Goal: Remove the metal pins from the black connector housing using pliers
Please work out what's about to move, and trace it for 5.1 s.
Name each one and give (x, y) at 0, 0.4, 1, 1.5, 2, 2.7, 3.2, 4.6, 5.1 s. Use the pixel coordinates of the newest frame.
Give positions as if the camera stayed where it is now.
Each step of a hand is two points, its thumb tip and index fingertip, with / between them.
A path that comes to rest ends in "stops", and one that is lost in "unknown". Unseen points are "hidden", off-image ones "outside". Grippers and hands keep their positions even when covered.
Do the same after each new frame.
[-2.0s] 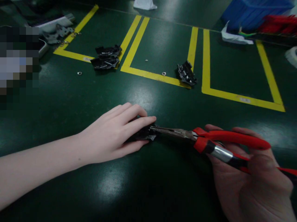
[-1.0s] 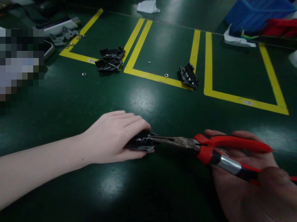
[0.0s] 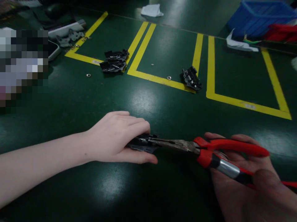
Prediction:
left hand: (161, 160)/(140, 140) (162, 157)/(141, 141) (163, 155)/(141, 142) (160, 159)/(144, 139) (162, 154)/(141, 144) (160, 157)/(140, 142) (161, 160)/(140, 141) (161, 153)/(140, 141) (160, 157)/(144, 139)
right hand: (249, 153)/(235, 138) (257, 153)/(234, 138) (254, 151)/(233, 136) (252, 152)/(232, 137) (259, 153)/(232, 135) (260, 154)/(235, 141) (260, 156)/(232, 138) (256, 173)/(253, 142) unknown

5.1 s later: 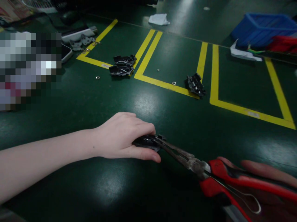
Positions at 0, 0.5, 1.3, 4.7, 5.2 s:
black connector housing: (149, 142) (148, 140) (150, 145) (152, 140) (148, 132)
left hand: (165, 158)/(148, 141) (163, 159)/(149, 137) (163, 164)/(163, 142) (154, 156)/(156, 130) (141, 134)/(160, 129)

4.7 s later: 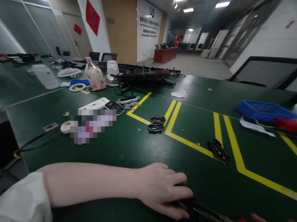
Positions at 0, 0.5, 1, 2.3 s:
red-handled needle-nose pliers: hidden hidden outside (235, 217)
black connector housing: (187, 205) (182, 194) stops
left hand: outside/(189, 194) (175, 194)/(193, 194) (171, 199)/(197, 172) (176, 196)/(205, 187)

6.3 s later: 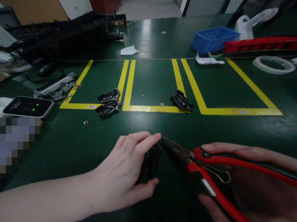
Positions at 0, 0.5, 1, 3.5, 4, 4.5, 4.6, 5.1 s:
red-handled needle-nose pliers: (200, 163) (209, 177) (203, 176) hidden hidden (203, 186) (204, 187) outside
black connector housing: (150, 163) (150, 150) (146, 151) (149, 164) (149, 161) (150, 161) (150, 162) (153, 165)
left hand: (151, 173)/(160, 134) (135, 151)/(159, 129) (133, 147)/(156, 132) (163, 201)/(159, 145) (165, 195)/(159, 142) (166, 196)/(158, 146) (166, 196)/(157, 145) (177, 209)/(157, 150)
right hand: (199, 184)/(239, 148) (209, 195)/(254, 159) (199, 193)/(229, 159) unknown

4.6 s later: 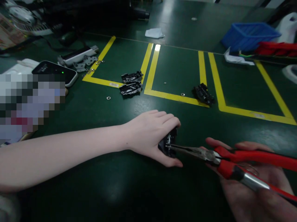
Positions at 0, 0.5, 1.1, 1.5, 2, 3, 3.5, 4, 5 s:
red-handled needle-nose pliers: (228, 163) (241, 187) (251, 185) (259, 179) (259, 172) (243, 172) (236, 169) (240, 169) (238, 170)
black connector housing: (169, 142) (171, 145) (174, 149) (177, 147) (180, 147) (175, 151) (172, 149) (175, 150) (175, 153)
left hand: (184, 168)/(176, 130) (193, 179)/(174, 134) (196, 185)/(177, 138) (192, 172)/(175, 139) (183, 157)/(174, 141) (188, 170)/(170, 145) (185, 167)/(171, 144) (189, 169)/(172, 144) (186, 169)/(169, 145)
right hand: (250, 173)/(239, 144) (263, 213)/(272, 177) (281, 209)/(265, 168) outside/(265, 164) outside/(262, 159) (276, 177)/(249, 158) (261, 173)/(245, 156) (270, 175)/(246, 155) (267, 177)/(245, 156)

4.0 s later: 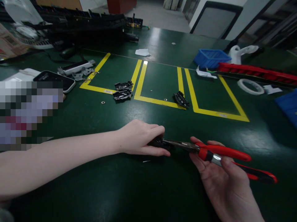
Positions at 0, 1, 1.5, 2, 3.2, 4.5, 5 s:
red-handled needle-nose pliers: (205, 151) (203, 151) (205, 151) (212, 150) (215, 157) hidden hidden
right hand: (218, 149)/(210, 142) (216, 150)/(209, 142) (221, 147)/(212, 140) (229, 150)/(217, 141) (230, 165)/(227, 145) unknown

